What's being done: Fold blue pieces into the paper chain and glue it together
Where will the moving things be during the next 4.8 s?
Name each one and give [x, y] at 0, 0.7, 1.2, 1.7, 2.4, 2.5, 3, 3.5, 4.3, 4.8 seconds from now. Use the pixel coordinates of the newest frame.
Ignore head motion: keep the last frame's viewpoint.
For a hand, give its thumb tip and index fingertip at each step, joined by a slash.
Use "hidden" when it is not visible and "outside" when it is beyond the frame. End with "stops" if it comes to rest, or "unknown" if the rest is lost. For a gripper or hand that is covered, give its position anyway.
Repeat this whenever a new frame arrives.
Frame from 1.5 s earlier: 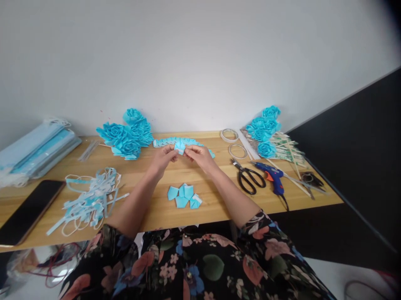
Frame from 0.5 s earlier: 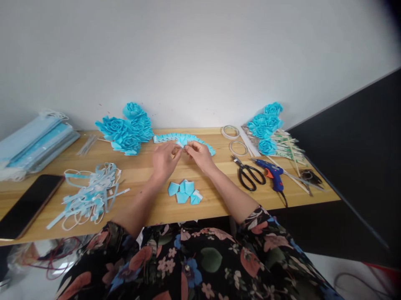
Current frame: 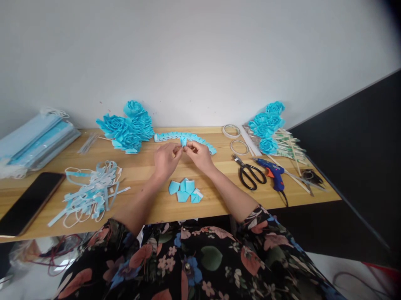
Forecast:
folded blue petal piece: [184, 142] [183, 144] [183, 144] [184, 143] [181, 143] [179, 145] [171, 158] [191, 162] [226, 153] [215, 155]
left hand: [180, 149]/[181, 148] [180, 151]/[181, 151] [179, 150]/[181, 155] [179, 149]/[180, 153] [110, 170]/[110, 178] [105, 173]/[103, 184] [156, 168]/[161, 162] [189, 167]/[185, 169] [202, 151]/[208, 152] [204, 153]/[207, 154]
right hand: [185, 148]/[186, 151] [185, 150]/[185, 152] [184, 149]/[186, 152] [185, 149]/[187, 152] [185, 147]/[186, 151] [183, 149]/[183, 153] [178, 162]/[180, 166] [200, 156]/[196, 158] [231, 148]/[232, 153] [220, 150]/[220, 155]

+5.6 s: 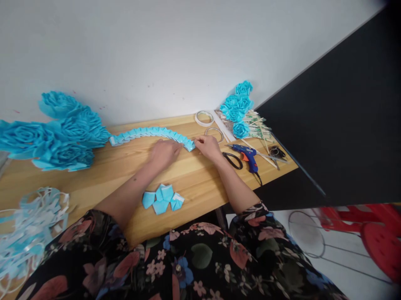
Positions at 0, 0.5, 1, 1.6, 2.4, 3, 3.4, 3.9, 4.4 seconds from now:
left hand: [178, 147]/[181, 149] [177, 145]/[182, 143] [178, 147]/[184, 146] [178, 149]/[185, 148] [178, 149]/[184, 150] [179, 149]/[185, 149] [179, 149]/[185, 149] [179, 149]/[184, 149] [169, 154]/[165, 155]
right hand: [196, 142]/[194, 146] [195, 143]/[193, 145] [195, 143]/[193, 145] [200, 140]/[192, 138] [200, 145]/[190, 141] [198, 144]/[189, 145] [198, 144]/[190, 145] [201, 141]/[193, 136] [197, 141]/[189, 137]

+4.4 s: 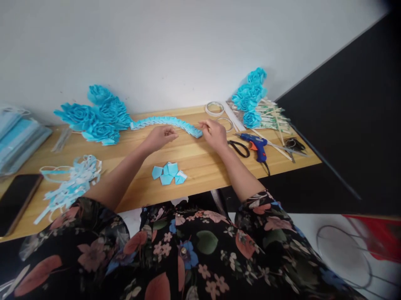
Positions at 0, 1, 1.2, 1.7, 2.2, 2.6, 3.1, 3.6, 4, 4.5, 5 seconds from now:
folded blue petal piece: [166, 169] [168, 134] [169, 134] [174, 134] [173, 137] [172, 140] [167, 134] [168, 136] [170, 140] [168, 135] [169, 134]
left hand: [177, 137]/[174, 139] [168, 130]/[170, 142] [169, 135]/[167, 143] [165, 136]/[165, 145] [173, 141]/[173, 143] [173, 143]/[172, 146] [168, 138]/[167, 142] [169, 138]/[167, 142] [170, 141]/[168, 144] [161, 134]/[160, 138] [168, 140]/[170, 140]
right hand: [204, 128]/[196, 125] [178, 137]/[172, 139] [180, 134]/[175, 132] [176, 130]/[174, 128] [175, 134]/[174, 129] [174, 135]/[172, 131] [174, 133]/[173, 136] [172, 140]/[177, 143] stops

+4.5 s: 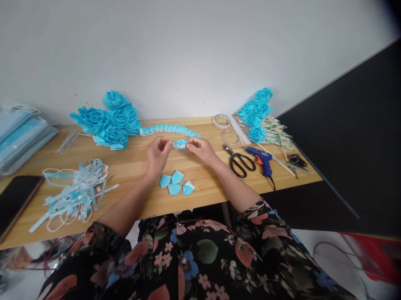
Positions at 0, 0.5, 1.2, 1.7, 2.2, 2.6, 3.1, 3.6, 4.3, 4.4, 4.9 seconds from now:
left hand: [173, 142]/[171, 146] [178, 148]/[180, 149] [177, 150]/[180, 152] [178, 150]/[180, 153] [177, 145]/[177, 145] [182, 148]/[181, 149] [183, 149]/[181, 151] [180, 147]/[177, 152] [179, 149]/[180, 148] stops

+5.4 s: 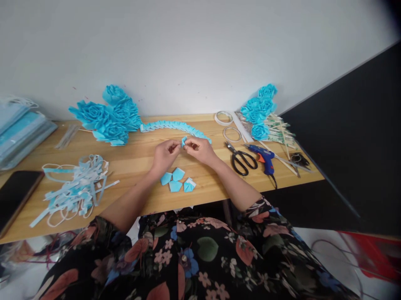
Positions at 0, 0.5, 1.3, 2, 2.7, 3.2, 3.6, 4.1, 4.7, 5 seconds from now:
folded blue petal piece: [184, 142] [186, 133] [180, 143] [185, 136] stops
left hand: [179, 147]/[181, 148] [133, 133]/[134, 136] [147, 151]/[147, 140] [184, 139]/[180, 143] [181, 140]/[177, 146] [179, 138]/[176, 141] [182, 143]/[183, 141] [183, 144]/[183, 143] [182, 145]/[184, 146] [177, 139]/[179, 141]
right hand: [186, 147]/[187, 150] [190, 139]/[191, 142] [186, 145]/[186, 147] [194, 134]/[191, 139] [187, 141]/[189, 147] [187, 141]/[192, 145] stops

